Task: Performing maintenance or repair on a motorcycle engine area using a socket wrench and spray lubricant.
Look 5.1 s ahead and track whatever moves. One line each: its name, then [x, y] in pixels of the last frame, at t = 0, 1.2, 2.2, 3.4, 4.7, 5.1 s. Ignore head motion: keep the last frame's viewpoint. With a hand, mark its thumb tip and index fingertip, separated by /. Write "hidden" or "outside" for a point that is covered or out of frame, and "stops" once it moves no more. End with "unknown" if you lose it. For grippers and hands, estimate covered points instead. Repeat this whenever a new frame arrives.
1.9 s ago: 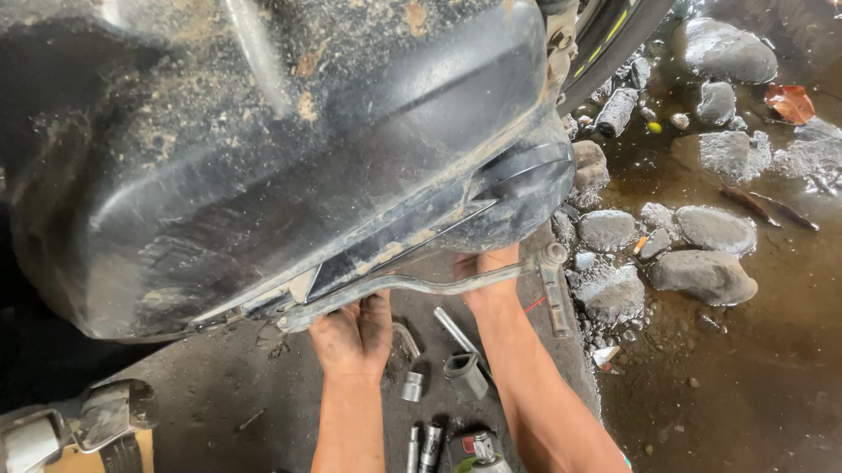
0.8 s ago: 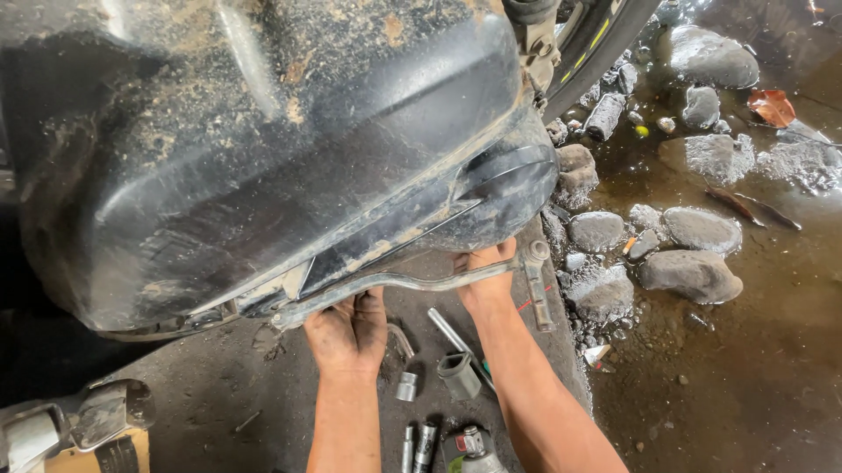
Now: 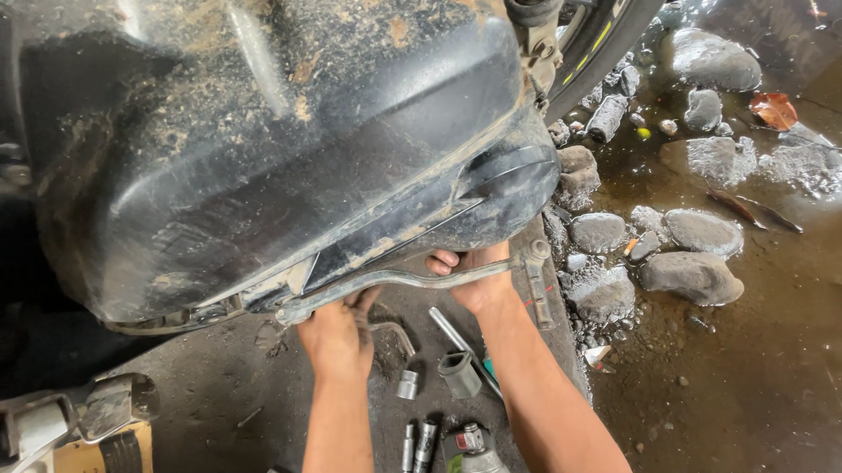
left hand: [342, 288]/[325, 264] [306, 267]/[330, 257] [306, 264]/[344, 256] [319, 275]/[333, 255] [320, 268]/[351, 261] [326, 272]/[352, 270]
right hand: [468, 210]/[456, 220] [467, 212]/[459, 224] [463, 229]/[472, 217] [468, 220]/[467, 217] [458, 260]/[448, 246] [455, 227]/[443, 237]

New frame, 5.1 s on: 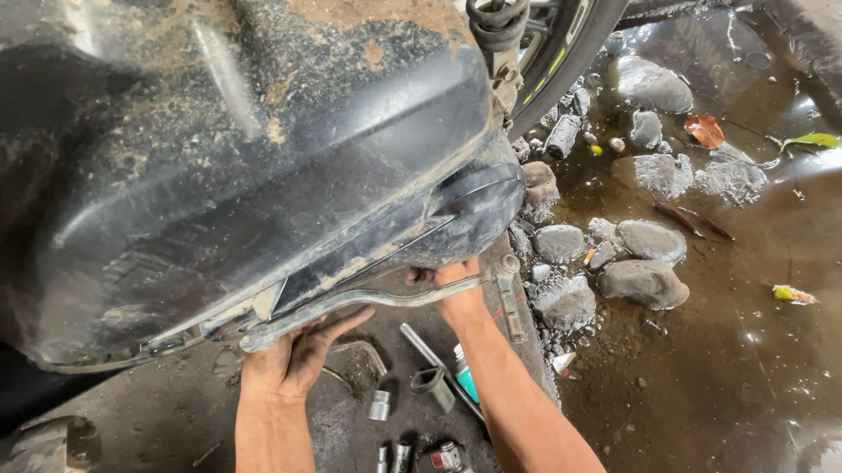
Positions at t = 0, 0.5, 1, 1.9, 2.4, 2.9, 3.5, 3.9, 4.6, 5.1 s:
green cordless impact wrench: [449, 461] [449, 461] [449, 461] [449, 461] outside outside outside outside outside outside
left hand: [294, 296]/[322, 292] [277, 284]/[300, 270] [274, 287]/[323, 283] [299, 335]/[306, 340] outside outside outside outside [276, 310]/[267, 286] [254, 315]/[239, 299]
right hand: [426, 246]/[415, 255] [429, 239]/[417, 250] [436, 234]/[424, 245] [481, 422]/[469, 422] unknown

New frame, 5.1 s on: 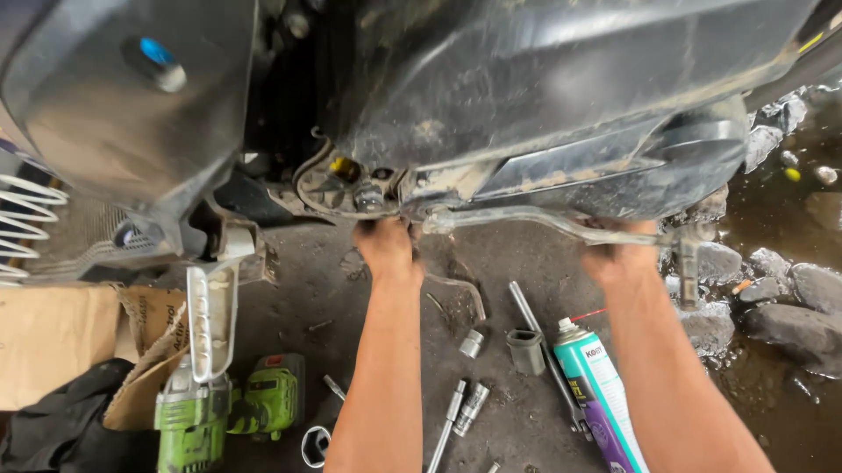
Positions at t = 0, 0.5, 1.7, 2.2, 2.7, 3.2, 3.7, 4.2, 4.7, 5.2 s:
left hand: [403, 221]/[392, 205] [531, 265]/[501, 228] [574, 189]/[573, 151] [583, 205]/[591, 127] [587, 200]/[587, 119] [591, 197]/[571, 137] [587, 197]/[567, 136] [587, 197]/[568, 129] [589, 195]/[565, 129] [587, 194]/[557, 138]
right hand: [605, 195]/[607, 186] [669, 209]/[705, 138] [616, 133]/[656, 123] [637, 135]/[647, 134] [694, 138]/[710, 91] [697, 178]/[702, 161] [665, 181]/[654, 179] [664, 176]/[645, 174] [668, 166]/[631, 162] [690, 156]/[630, 148]

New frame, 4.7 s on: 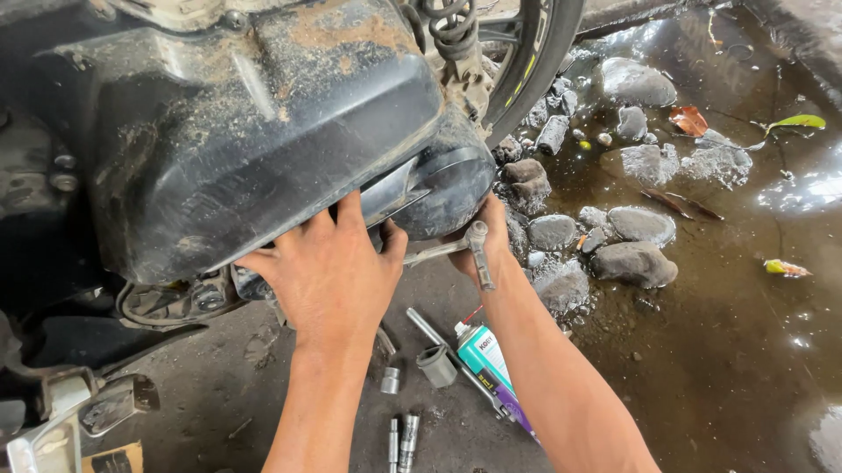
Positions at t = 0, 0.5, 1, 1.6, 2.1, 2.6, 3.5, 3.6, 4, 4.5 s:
left hand: [387, 228]/[343, 187] [386, 228]/[342, 195] [389, 236]/[345, 192] [392, 240]/[348, 206] [384, 232]/[340, 205] [304, 282]/[291, 274] [287, 288]/[288, 274] [289, 289]/[288, 276] [271, 287]/[268, 272] [262, 293]/[261, 281]
right hand: [461, 180]/[436, 185] [466, 170]/[429, 175] [431, 222]/[424, 220] [411, 235]/[387, 225] [403, 237]/[371, 236] [381, 233]/[360, 233] [423, 244]/[413, 237] [425, 246]/[416, 238] [418, 253]/[415, 242] [331, 260]/[337, 238]

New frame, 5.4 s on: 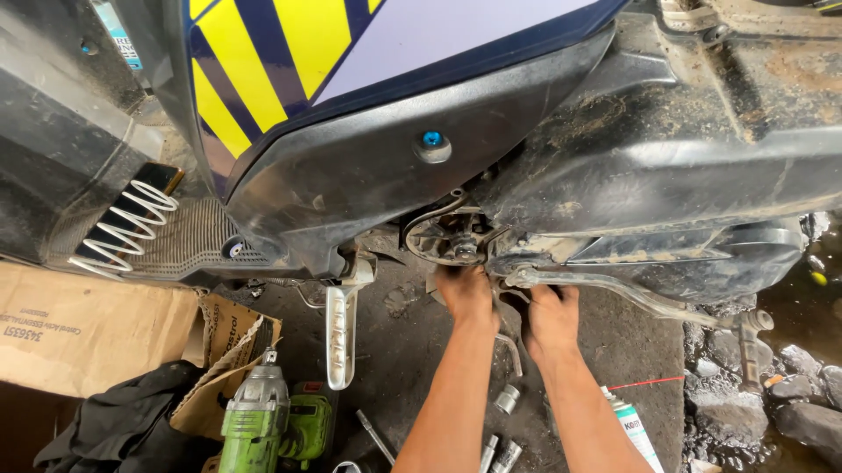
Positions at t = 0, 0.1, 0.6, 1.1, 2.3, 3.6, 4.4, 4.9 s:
left hand: [480, 260]/[479, 258] [483, 262]/[479, 270] [448, 264]/[465, 259] [439, 254]/[441, 240] [425, 253]/[419, 245] [415, 242]/[425, 228] [429, 254]/[425, 236] [412, 273]/[417, 246]
right hand: [520, 268]/[534, 266] [526, 266]/[539, 263] [521, 302]/[523, 280] [557, 403]/[546, 366] [565, 420]/[553, 387] [562, 429]/[547, 401] [576, 420]/[564, 380] [519, 253]/[582, 226]

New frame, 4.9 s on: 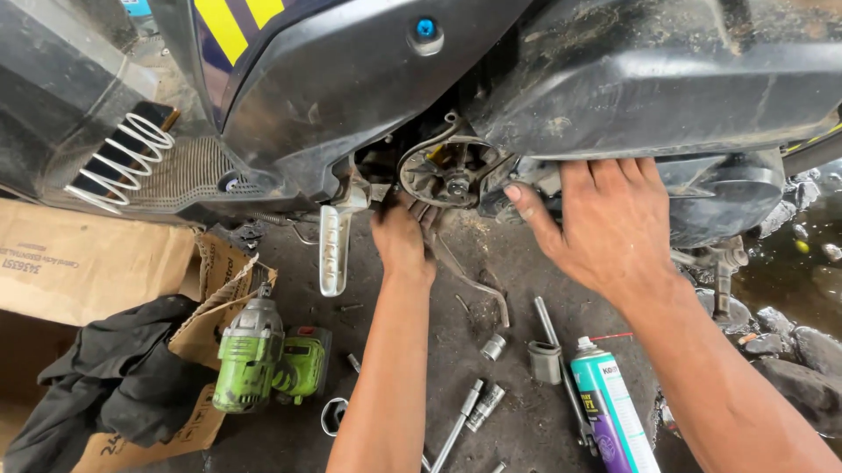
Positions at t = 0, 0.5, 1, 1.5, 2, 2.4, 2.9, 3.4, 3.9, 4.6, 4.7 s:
left hand: [406, 220]/[411, 194] [390, 164]/[390, 143] [385, 173]/[379, 164] [537, 221]/[533, 207] [505, 231]/[491, 218] [477, 212]/[496, 221] [488, 216]/[496, 223] [489, 218]/[503, 217] [500, 211]/[513, 209] [494, 230]/[498, 222] [494, 227]/[500, 221]
right hand: [510, 193]/[573, 170] [532, 189]/[577, 165] [584, 191]/[628, 159] [654, 256]/[646, 251] [617, 234]/[609, 230] [619, 230]/[610, 229] [626, 232]/[605, 232] [615, 235]/[605, 229] [614, 231]/[615, 225] [622, 251]/[635, 237] [620, 249]/[631, 234]

